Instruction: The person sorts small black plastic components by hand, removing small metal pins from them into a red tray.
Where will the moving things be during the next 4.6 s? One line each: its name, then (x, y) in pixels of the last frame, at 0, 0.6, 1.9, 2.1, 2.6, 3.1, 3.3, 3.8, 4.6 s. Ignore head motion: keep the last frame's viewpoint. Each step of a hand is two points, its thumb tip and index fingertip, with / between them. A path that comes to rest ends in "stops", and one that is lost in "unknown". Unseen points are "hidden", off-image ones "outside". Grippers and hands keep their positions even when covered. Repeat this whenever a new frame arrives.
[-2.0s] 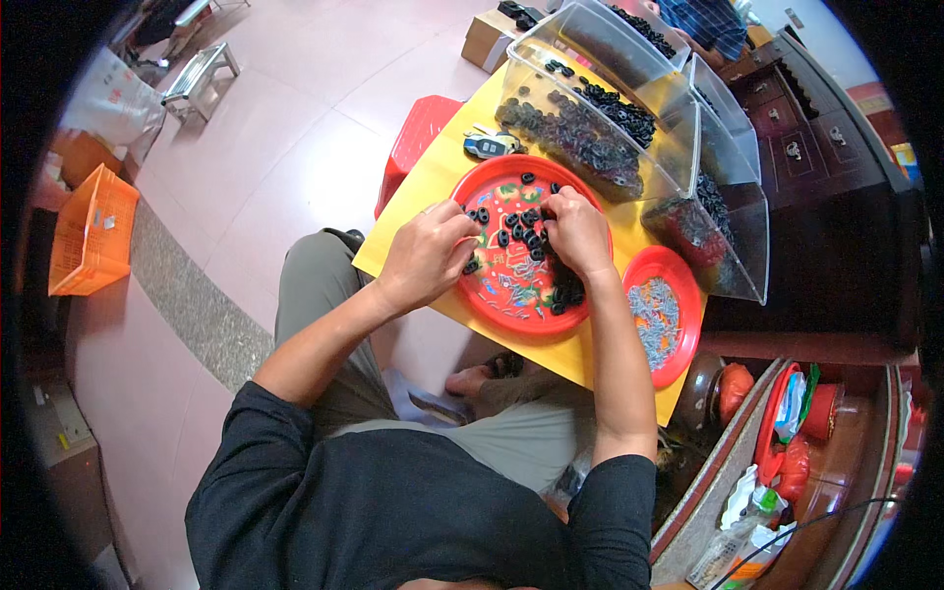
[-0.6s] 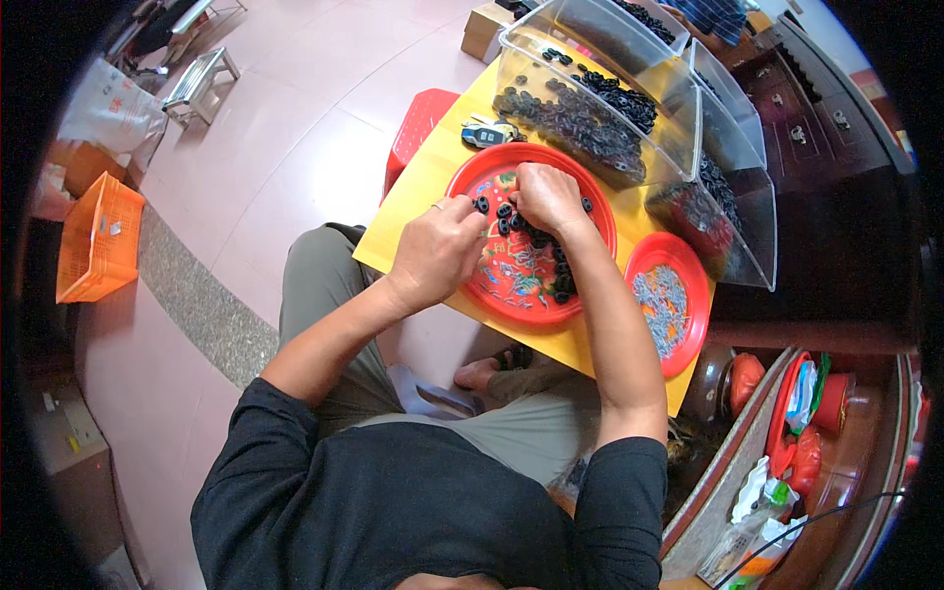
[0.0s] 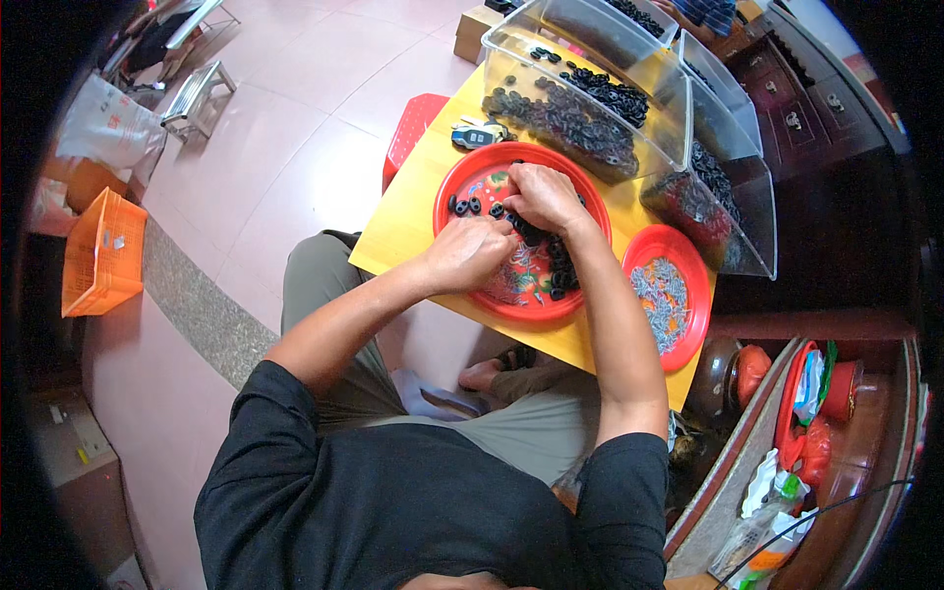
small black plastic insert: hidden (570, 228) (562, 275) (552, 274) (546, 275) (547, 276) (554, 275) (550, 284) (599, 292)
left hand: (495, 258)/(495, 251) (499, 256)/(497, 250) (526, 259)/(526, 259) (535, 267)/(534, 272) (538, 271)/(534, 278) (538, 273)/(534, 269) (542, 268)/(542, 277) (539, 285)/(533, 282) (533, 244)/(527, 234)
right hand: (510, 202)/(519, 191) (569, 234)/(573, 228) (564, 277)/(565, 271) (553, 278)/(550, 275) (552, 276)/(552, 280) (548, 279)/(548, 287) (559, 277)/(558, 283) (551, 288)/(552, 296) (603, 294)/(600, 298)

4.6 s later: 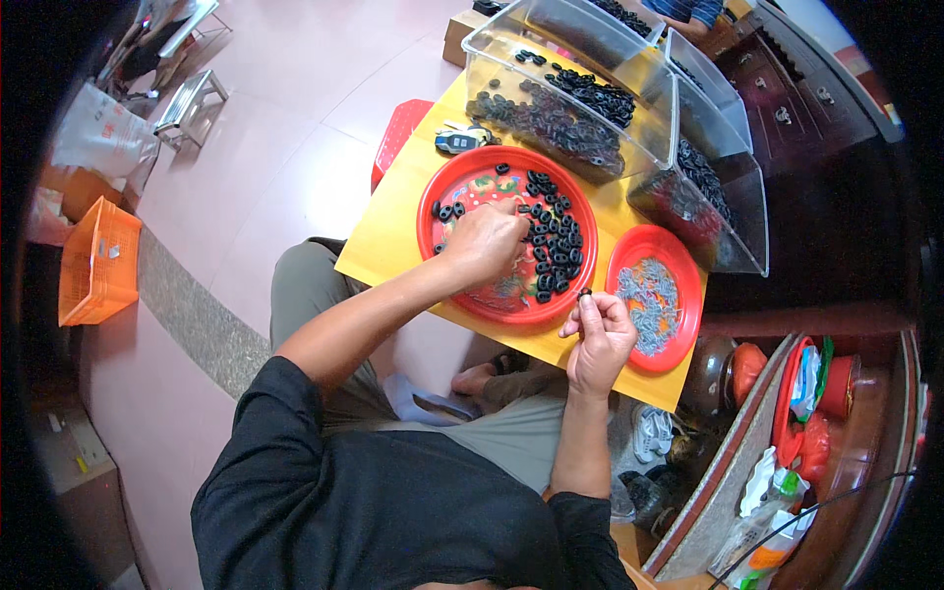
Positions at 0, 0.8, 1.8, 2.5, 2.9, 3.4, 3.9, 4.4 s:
small black plastic insert: (584, 294) (575, 289) (554, 283) (549, 279) (552, 283) (547, 288) (537, 291) hidden
black oval plastic shell: hidden (536, 275) (527, 282) (535, 283) (529, 288) (527, 301) (529, 300) (529, 292)
left hand: (518, 247)/(512, 237) (529, 276)/(532, 275) (518, 291)/(524, 280) (527, 275)/(532, 276) (523, 278)/(522, 289) (523, 290)/(521, 300) stops
right hand: (588, 295)/(585, 300) (575, 292)/(575, 297) (559, 289)/(556, 292) (550, 284)/(550, 284) (554, 286)/(553, 288) (548, 290)/(549, 294) (539, 295)/(539, 299) (520, 308)/(533, 272)

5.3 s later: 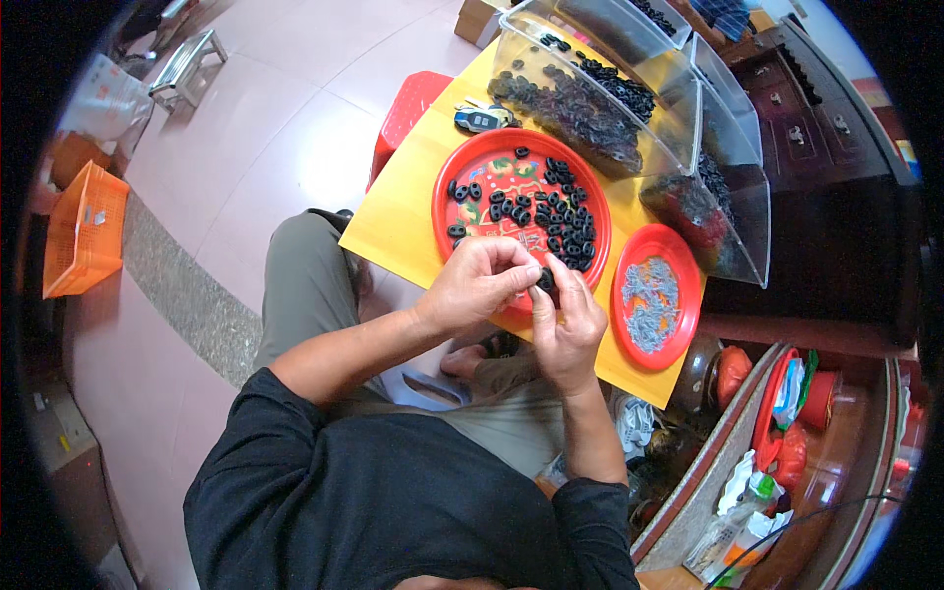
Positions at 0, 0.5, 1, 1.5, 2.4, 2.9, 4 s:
black oval plastic shell: (546, 279) (757, 193) hidden hidden hidden hidden hidden
left hand: (535, 272)/(534, 278) (464, 187)/(473, 187) (467, 196)/(469, 198) (482, 218)/(482, 219) (506, 237)/(502, 235) (527, 215)/(520, 214) (521, 228)/(515, 222)
right hand: (541, 285)/(554, 257) (753, 191)/(762, 179) (545, 242)/(548, 240) (542, 243)/(550, 243) (537, 252)/(542, 248) (532, 243)/(537, 241) (543, 254)/(547, 248)

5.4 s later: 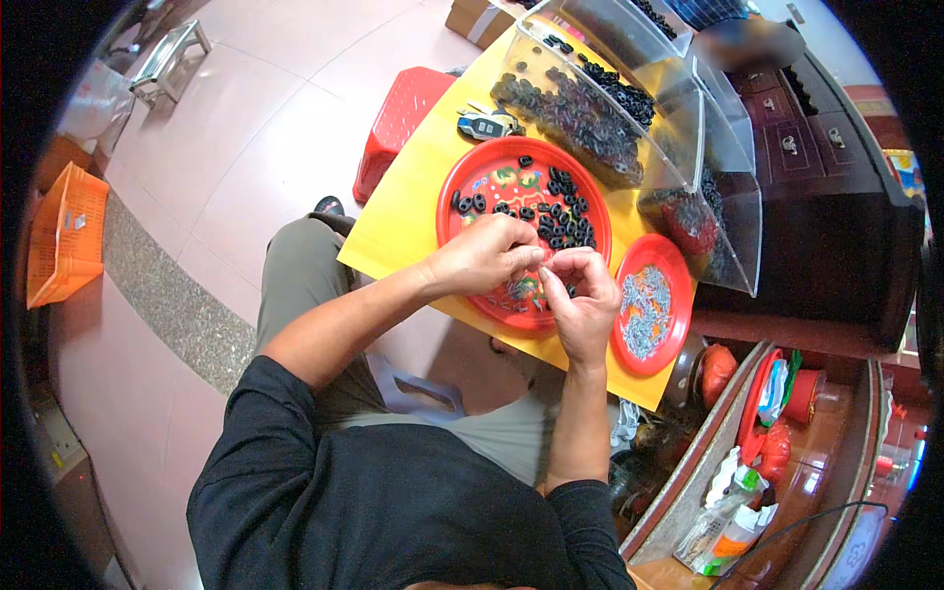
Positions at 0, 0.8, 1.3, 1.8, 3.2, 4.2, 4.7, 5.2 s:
small black plastic insert: hidden hidden hidden (557, 215) (554, 236) (600, 271) (609, 283) (617, 293)
left hand: (538, 254)/(526, 265) (501, 184)/(492, 198) (513, 195)/(504, 196) (531, 219)/(526, 224) (546, 234)/(542, 248) (547, 248)/(544, 238) (551, 260)/(552, 242) (550, 261)/(556, 247)
right hand: (545, 268)/(556, 267) (552, 258)/(552, 247) (547, 210)/(554, 204) (562, 224)/(562, 218) (558, 241)/(557, 241) (601, 275)/(602, 274) (612, 287)/(613, 286) (620, 296)/(621, 296)

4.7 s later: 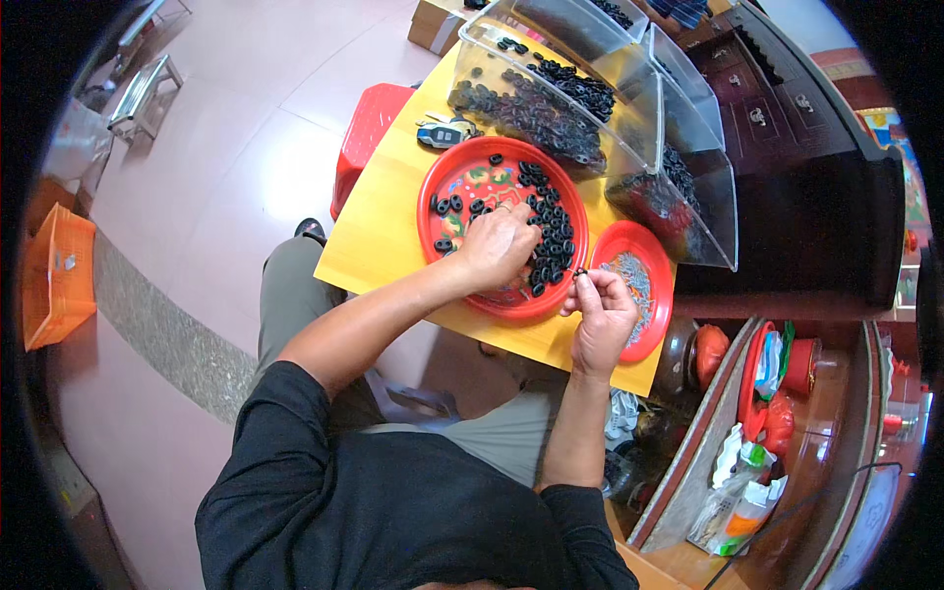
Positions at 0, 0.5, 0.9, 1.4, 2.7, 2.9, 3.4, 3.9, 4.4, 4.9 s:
small black plastic insert: (580, 273) (588, 282) (573, 270) (548, 252) (528, 254) hidden hidden hidden hidden hidden
left hand: (522, 258)/(521, 239) (522, 258)/(526, 244) (524, 261)/(528, 258) (517, 268)/(519, 261) (522, 260)/(512, 265) (523, 257)/(513, 262) (525, 264)/(517, 266) (530, 264)/(524, 266) (467, 181)/(465, 185) (481, 200)/(476, 204)
right hand: (582, 276)/(584, 276) (591, 284)/(592, 284) (577, 271)/(580, 268) (553, 259)/(555, 252) (536, 258)/(535, 255) (526, 270)/(532, 253) (519, 275)/(532, 257) (597, 250)/(608, 235) (588, 232)/(590, 224) (526, 235)/(529, 224)

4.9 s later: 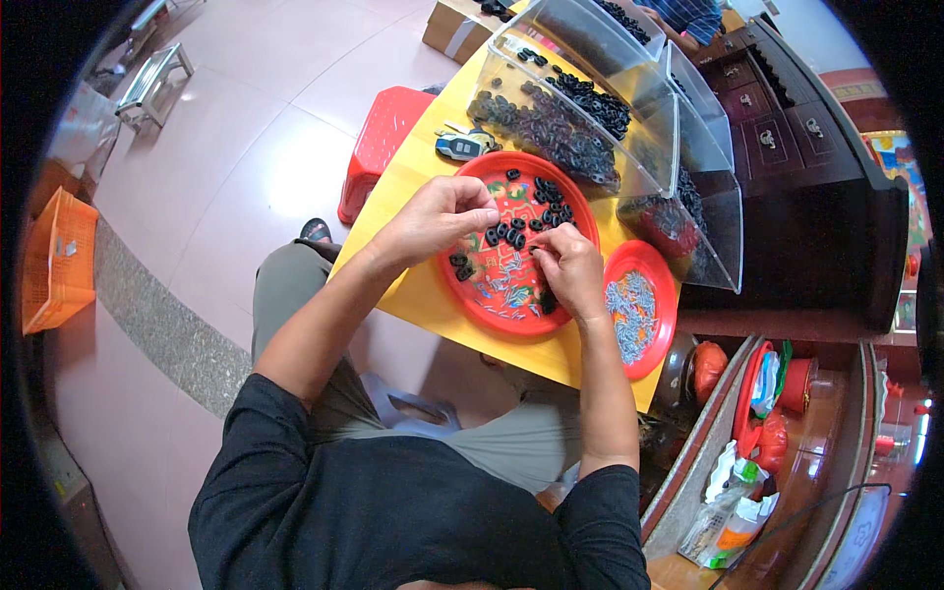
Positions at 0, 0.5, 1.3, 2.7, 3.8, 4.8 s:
small black plastic insert: hidden hidden hidden (552, 263) (544, 274) (591, 292)
left hand: (498, 216)/(493, 220) (509, 261)/(507, 253) (517, 253)/(513, 248) (545, 260)/(540, 272) (537, 272)/(533, 276) (555, 256)/(551, 246)
right hand: (538, 251)/(541, 240) (534, 255)/(544, 245) (534, 257)/(541, 247) (553, 269)/(553, 259) (548, 281)/(549, 273) (593, 298)/(598, 289)

